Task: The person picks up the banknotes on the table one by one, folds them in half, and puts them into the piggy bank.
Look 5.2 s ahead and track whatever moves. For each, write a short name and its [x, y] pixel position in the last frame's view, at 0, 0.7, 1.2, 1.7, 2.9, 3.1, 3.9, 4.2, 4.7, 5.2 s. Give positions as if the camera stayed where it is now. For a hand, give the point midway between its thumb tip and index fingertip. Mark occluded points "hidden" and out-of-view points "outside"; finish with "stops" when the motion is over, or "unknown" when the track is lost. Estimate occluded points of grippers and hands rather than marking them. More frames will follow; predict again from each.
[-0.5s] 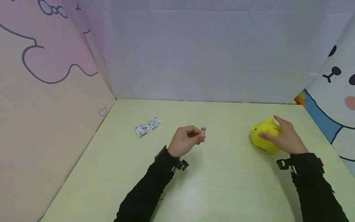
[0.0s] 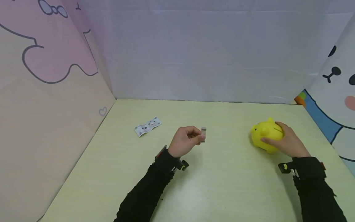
yellow piggy bank: [268, 136] [259, 135] [245, 135] [229, 137] [207, 145] [204, 146] [200, 149] stops
right hand: [269, 130] [259, 129] [244, 131] [229, 133] [203, 141] [200, 142] [196, 146] stops

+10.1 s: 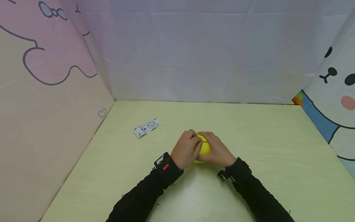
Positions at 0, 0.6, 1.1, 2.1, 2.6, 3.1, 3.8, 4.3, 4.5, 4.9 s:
left hand: [202, 143] [201, 141] [187, 126] [147, 117] [142, 121] [140, 123] [139, 125] [138, 127] [138, 128] [139, 130]

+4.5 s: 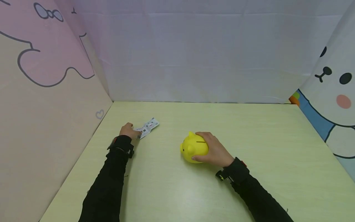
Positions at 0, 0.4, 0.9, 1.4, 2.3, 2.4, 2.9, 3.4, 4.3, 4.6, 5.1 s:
pale blue-green banknote: [146, 128] [146, 129] [146, 128] [146, 129] [159, 122] [161, 121] [174, 121] [187, 123] [192, 126] stops
left hand: [135, 129] [137, 131] [136, 129] [137, 128] [151, 120] [153, 120] [165, 119] [176, 120] [182, 122] [182, 121] [178, 117]
right hand: [194, 146] [193, 146] [193, 146] [194, 146] [195, 141] [196, 139] [201, 127] [204, 119] [205, 125] [205, 125] [208, 123]

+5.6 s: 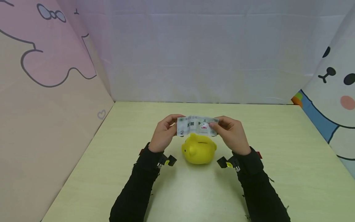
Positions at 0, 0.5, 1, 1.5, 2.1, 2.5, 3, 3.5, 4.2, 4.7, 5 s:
pale blue-green banknote: [197, 125] [197, 127] [202, 130] [201, 132] [200, 132] stops
left hand: [183, 120] [188, 125] [192, 129] [195, 131] [194, 132] [193, 131] [192, 131] [192, 130] [190, 132] stops
right hand: [209, 125] [208, 125] [206, 126] [204, 128] [204, 127] [206, 123] [206, 124] [202, 130] stops

